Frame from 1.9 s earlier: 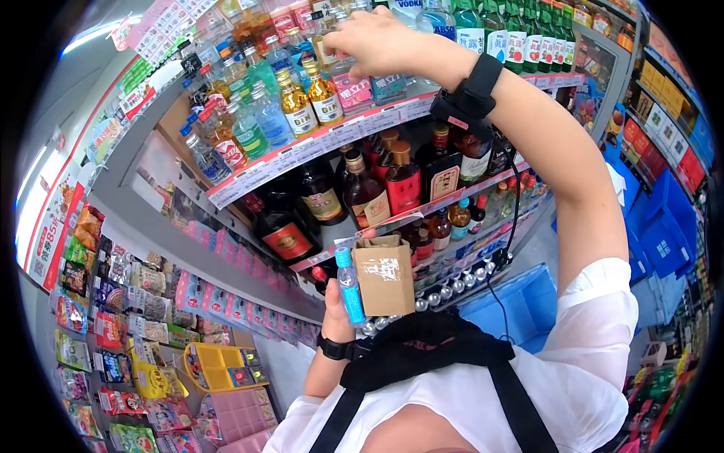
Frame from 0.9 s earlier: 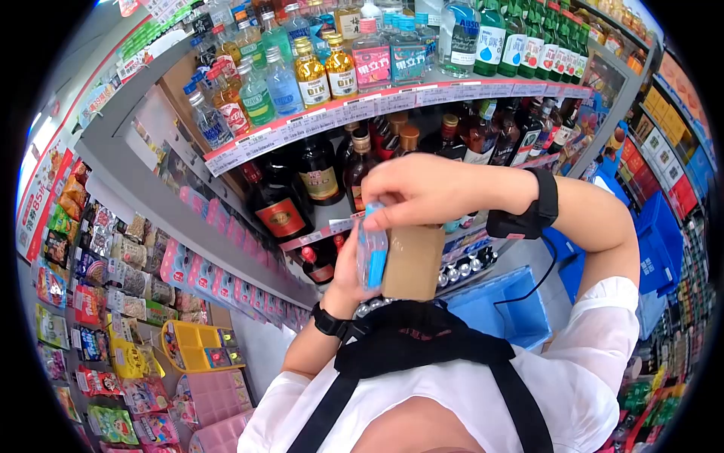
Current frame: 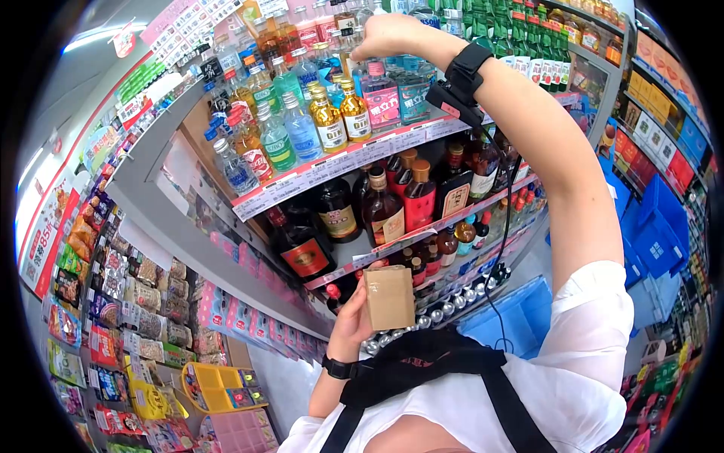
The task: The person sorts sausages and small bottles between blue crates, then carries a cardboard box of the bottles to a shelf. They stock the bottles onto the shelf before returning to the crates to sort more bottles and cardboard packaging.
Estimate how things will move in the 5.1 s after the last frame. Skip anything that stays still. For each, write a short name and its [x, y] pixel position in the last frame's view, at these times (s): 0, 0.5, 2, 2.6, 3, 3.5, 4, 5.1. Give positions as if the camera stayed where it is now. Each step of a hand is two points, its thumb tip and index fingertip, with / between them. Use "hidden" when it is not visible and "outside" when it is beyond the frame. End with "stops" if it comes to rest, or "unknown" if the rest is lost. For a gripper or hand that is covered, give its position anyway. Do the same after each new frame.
plain taped cardboard sleeve: [390, 298] [398, 295] [629, 401] [666, 367] hidden hidden hidden hidden
cardboard sleeve with red and purple print: hidden hidden hidden hidden hidden [649, 223] [649, 223] [664, 212]
left hand: [363, 286]/[380, 263] [373, 279]/[395, 263] [634, 391]/[630, 394] [659, 320]/[656, 320] [654, 272]/[652, 270] [665, 204]/[664, 203] [666, 184]/[666, 184] [675, 195]/[671, 198]
right hand: [353, 58]/[376, 48] [396, 52]/[401, 46] [629, 405]/[632, 404] [665, 369]/[666, 374] [680, 307]/[680, 306] [689, 204]/[687, 205] [657, 220]/[656, 221] [680, 189]/[680, 194]

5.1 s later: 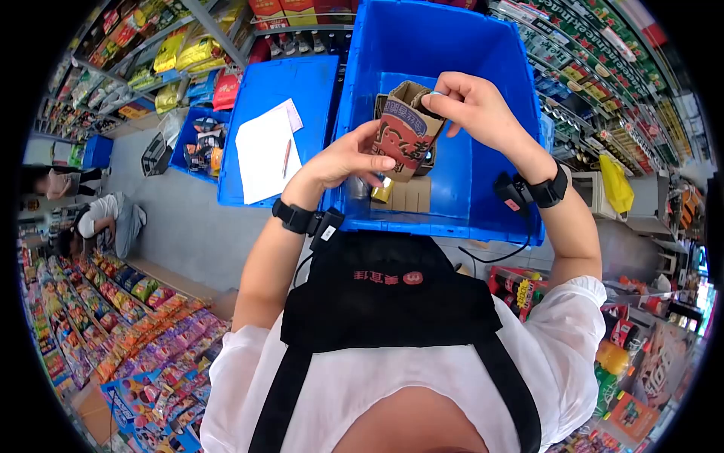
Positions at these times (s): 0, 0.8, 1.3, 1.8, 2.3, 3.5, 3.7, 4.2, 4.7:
cardboard sleeve with red and purple print: [406, 133] [413, 103] [433, 89] [567, 229] hidden hidden hidden hidden hidden
small clear bottle with blue cap: hidden [377, 156] [380, 145] [365, 114] [352, 131] [387, 134] [379, 126] [356, 125] [357, 128]
cardboard sleeve with red cartoon figure: [420, 156] [420, 156] [420, 156] [420, 156] [417, 154] [424, 155] [418, 132] [405, 131] [405, 111]
left hand: [396, 159]/[397, 128] [381, 120]/[402, 133] [374, 109]/[408, 139] [353, 89]/[383, 108] [332, 105]/[361, 117] [394, 108]/[405, 103] [382, 98]/[400, 98] [338, 92]/[363, 104] [337, 95]/[383, 100]
right hand: [425, 98]/[439, 109] [503, 28]/[487, 34] [484, 70]/[486, 50] [584, 185]/[588, 174] [423, 147]/[422, 148] [423, 107]/[438, 109] [421, 100]/[436, 97] [424, 97]/[419, 90] [417, 92]/[405, 84]

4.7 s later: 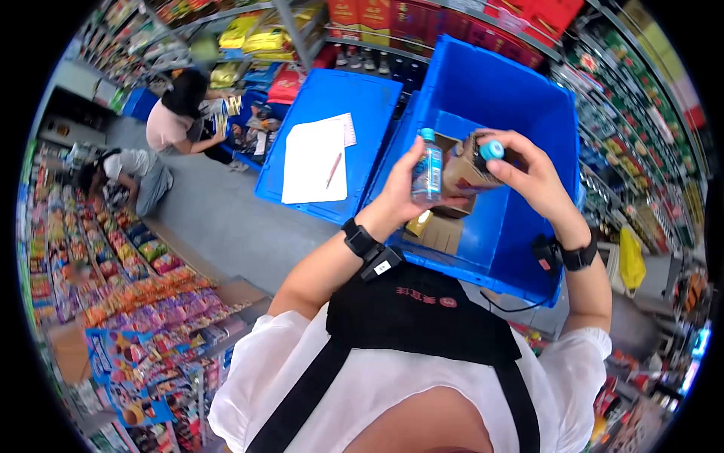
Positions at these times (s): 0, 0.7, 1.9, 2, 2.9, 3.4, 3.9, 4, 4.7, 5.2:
small clear bottle with blue cap: [427, 170] [417, 180] [413, 198] [415, 197] [427, 223] [421, 220] [424, 222] [423, 220] [428, 213] [434, 213]
cardboard sleeve with red cartoon figure: [472, 165] [463, 171] [471, 187] [474, 187] [501, 168] [495, 171] [497, 175] [500, 166] [505, 181] [501, 163]
left hand: [418, 136]/[455, 150] [405, 145]/[449, 155] [400, 161]/[448, 158] [403, 159]/[450, 160] [459, 196]/[448, 175] [450, 188]/[445, 171] [448, 190]/[444, 177] [444, 186]/[440, 175] [440, 166]/[468, 175] [443, 170]/[458, 161]
right hand: [496, 160]/[485, 147] [504, 157]/[486, 128] [523, 152]/[508, 146] [526, 145]/[510, 141] [530, 147]/[513, 144] [525, 150]/[508, 147] [529, 147]/[511, 145] [536, 143]/[518, 140] [544, 141]/[527, 127] [538, 125]/[524, 114]

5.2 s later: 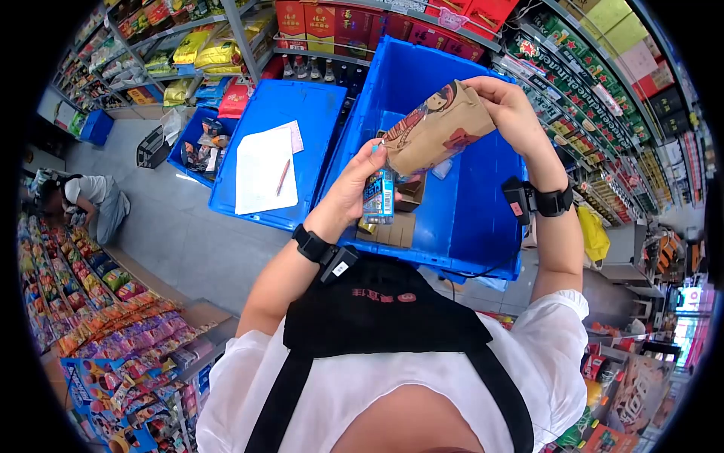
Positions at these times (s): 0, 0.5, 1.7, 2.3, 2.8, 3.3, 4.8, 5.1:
small clear bottle with blue cap: [379, 190] [375, 186] [371, 185] [368, 188] [373, 198] [363, 203] [255, 372] outside
small clear bottle with blue cap: [442, 169] [442, 169] [442, 169] [442, 169] [442, 169] hidden [496, 163] [361, 444]
cardboard sleeve with red cartoon figure: [436, 130] [445, 135] [421, 127] [432, 125] [434, 124] [461, 157] [418, 242] hidden
small clear bottle with blue cap: hidden hidden hidden [400, 172] [415, 187] [406, 162] [201, 334] [201, 451]
small clear bottle with blue cap: hidden hidden hidden [388, 161] [399, 176] [387, 151] [188, 351] outside
left hand: [383, 147]/[397, 140] [390, 151]/[389, 143] [375, 146]/[379, 138] [383, 153]/[384, 145] [387, 159]/[405, 159] [371, 167]/[384, 159] [214, 376]/[202, 313] outside/[198, 440]
right hand: [470, 96]/[455, 88] [478, 102]/[465, 92] [442, 122]/[451, 106] [461, 101]/[467, 102] [456, 74]/[463, 86] [465, 116]/[477, 131] [505, 145]/[489, 124] [447, 368]/[417, 300]

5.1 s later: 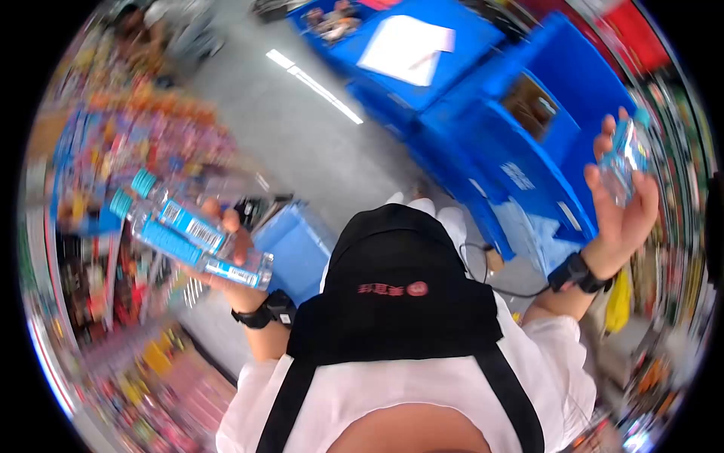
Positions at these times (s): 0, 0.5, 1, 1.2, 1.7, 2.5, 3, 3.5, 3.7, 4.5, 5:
small clear bottle with blue cap: [235, 270] [231, 410] outside outside outside outside [182, 452] [152, 428] [138, 418] [107, 384] [104, 374]
small clear bottle with blue cap: [624, 156] [245, 157] [186, 278] [191, 330] [188, 383] [142, 388] [89, 371] [56, 341] [53, 325] [58, 349] [58, 349]
small clear bottle with blue cap: [184, 216] [200, 406] outside outside outside [197, 445] [165, 438] [135, 410] [123, 400] [92, 360] [86, 360]
small clear bottle with blue cap: [162, 232] [196, 421] outside outside outside outside [165, 447] [135, 420] [122, 410] [90, 372] [87, 361]
left hand: [178, 270]/[194, 200] [215, 428]/[196, 401] outside outside outside outside/[195, 449] outside/[167, 443] [142, 428]/[138, 418] [129, 418]/[124, 407] [95, 379]/[93, 370] [92, 369]/[92, 360]
right hand: [640, 171]/[618, 116] [229, 142]/[219, 153] [169, 282]/[170, 287] [173, 334]/[177, 338] [173, 389]/[179, 393] [144, 401]/[134, 389] [91, 379]/[82, 370] unknown

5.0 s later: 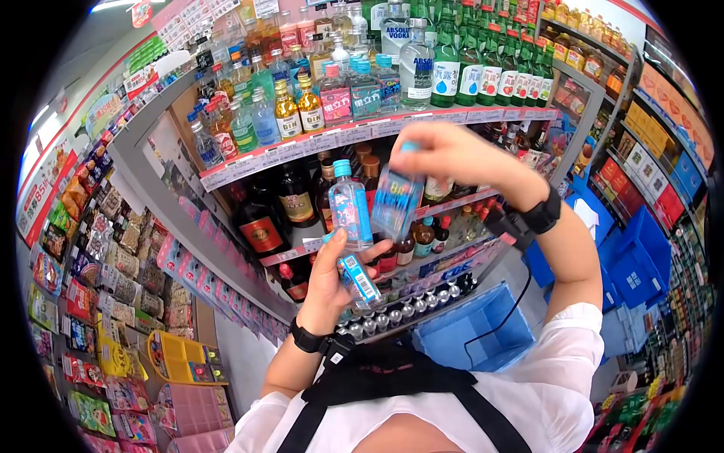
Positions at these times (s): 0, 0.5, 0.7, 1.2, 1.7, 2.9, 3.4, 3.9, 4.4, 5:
small clear bottle with blue cap: [356, 277] [331, 296] [328, 299] [331, 299] [311, 303] [304, 270] [293, 274] [300, 277] [340, 268] hidden
small clear bottle with blue cap: [397, 197] [397, 87] [393, 89] [392, 86] [393, 89] [393, 89] [393, 89] [393, 89] hidden hidden
small clear bottle with blue cap: [350, 208] [320, 229] [315, 231] [321, 232] [299, 238] [381, 11] [384, 44] [386, 47] [379, 30] [432, 307]
left hand: [335, 231]/[362, 225] [308, 251]/[336, 243] [305, 255]/[328, 245] [311, 256]/[334, 246] [291, 265]/[310, 251] [289, 225]/[306, 228] [275, 234]/[288, 238] [284, 237]/[296, 241] [329, 242]/[342, 236] [439, 302]/[446, 286]
right hand: [396, 160]/[400, 161] [397, 69]/[397, 58] [390, 70]/[385, 57] [388, 86]/[386, 56] [308, 134]/[306, 129] outside [381, 30]/[377, 24] [385, 31]/[385, 32] [405, 17]/[413, 6] [437, 279]/[451, 278]

